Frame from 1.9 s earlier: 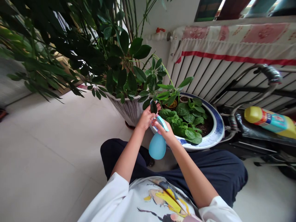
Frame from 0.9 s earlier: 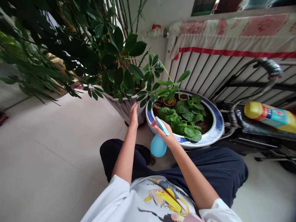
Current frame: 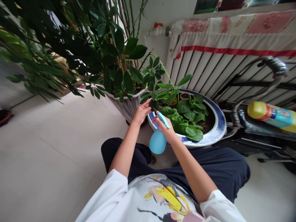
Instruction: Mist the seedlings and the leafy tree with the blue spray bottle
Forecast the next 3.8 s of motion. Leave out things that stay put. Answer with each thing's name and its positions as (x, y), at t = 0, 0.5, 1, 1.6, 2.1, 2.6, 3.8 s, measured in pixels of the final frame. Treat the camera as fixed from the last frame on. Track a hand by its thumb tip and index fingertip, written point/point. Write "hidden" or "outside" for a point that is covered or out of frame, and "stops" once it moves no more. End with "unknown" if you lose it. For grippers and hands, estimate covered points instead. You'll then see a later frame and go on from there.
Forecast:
left hand: (152, 108)/(152, 98) (151, 108)/(151, 99) (151, 105)/(149, 99) (149, 98)/(150, 97) (148, 105)/(155, 100) (147, 106)/(151, 99) (147, 97)/(146, 96)
right hand: (156, 118)/(154, 121) (154, 125)/(153, 124) (155, 130)/(153, 128) (156, 130)/(154, 128) (156, 116)/(155, 119) (153, 118)/(153, 122) (160, 124)/(157, 123)

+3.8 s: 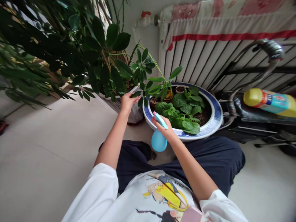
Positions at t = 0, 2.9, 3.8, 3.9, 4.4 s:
blue spray bottle: (159, 135) hidden (175, 139) stops
left hand: (139, 95)/(138, 93) (158, 128)/(164, 126) (153, 144)/(155, 145) (149, 148)/(151, 151) (120, 135)/(124, 132)

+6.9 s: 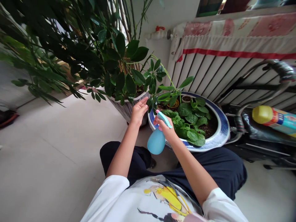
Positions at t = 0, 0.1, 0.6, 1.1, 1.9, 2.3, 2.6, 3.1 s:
blue spray bottle: (158, 136) (158, 135) (161, 136) (163, 140) (164, 137) (172, 137) (169, 145) (169, 143)
left hand: (148, 106)/(148, 97) (148, 106)/(148, 97) (147, 106)/(147, 98) (140, 111)/(140, 111) (145, 97)/(146, 93) (135, 95)/(144, 94) (139, 95)/(149, 96) (145, 93)/(156, 90)
right hand: (156, 119)/(155, 120) (157, 119)/(155, 120) (159, 123)/(157, 122) (161, 128)/(158, 126) (164, 121)/(162, 122) (173, 121)/(170, 121) (166, 128)/(163, 129) (168, 125)/(165, 129)

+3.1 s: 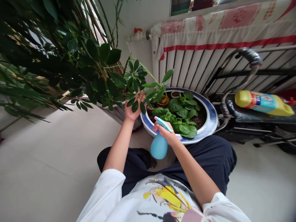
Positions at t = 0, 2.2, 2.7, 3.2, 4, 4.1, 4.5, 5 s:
blue spray bottle: (160, 141) (167, 149) (168, 149) (184, 147) (192, 161) (189, 161) (184, 160) (181, 159)
left hand: (130, 96)/(141, 91) (121, 130)/(121, 128) unknown
right hand: (156, 124)/(155, 128) (162, 135)/(160, 134) (165, 136)/(165, 133) (189, 134)/(190, 126) (195, 150)/(191, 140) (191, 148)/(186, 141) (185, 144)/(184, 142) (185, 147)/(181, 140)

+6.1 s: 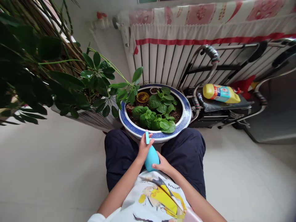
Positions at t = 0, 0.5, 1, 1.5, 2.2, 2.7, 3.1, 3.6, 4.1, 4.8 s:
left hand: (153, 139)/(149, 131) (153, 141)/(150, 140) (151, 138)/(151, 142) (153, 137)/(152, 134) (151, 136)/(151, 141) (155, 140)/(153, 132) (154, 144)/(151, 133) (153, 148)/(150, 134) (151, 150)/(150, 137) (152, 149)/(149, 140)

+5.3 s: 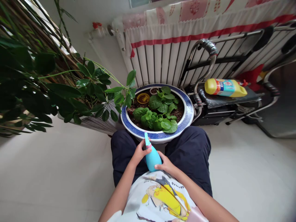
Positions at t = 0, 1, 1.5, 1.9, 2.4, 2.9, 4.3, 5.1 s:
blue spray bottle: (152, 156) (153, 155) (152, 155) (153, 156) (153, 155) (156, 157) (166, 156) (164, 160)
left hand: (152, 149)/(150, 140) (151, 150)/(151, 142) (149, 151)/(151, 146) (151, 151)/(151, 144) (152, 152)/(152, 143) (158, 162)/(155, 148) (169, 165)/(166, 147) (168, 169)/(164, 150)
right hand: (155, 167)/(153, 152) (155, 167)/(154, 152) (154, 168)/(154, 152) (153, 168)/(154, 152) (153, 169)/(154, 152) (159, 164)/(157, 146) (167, 140)/(165, 139) (159, 144)/(157, 146)

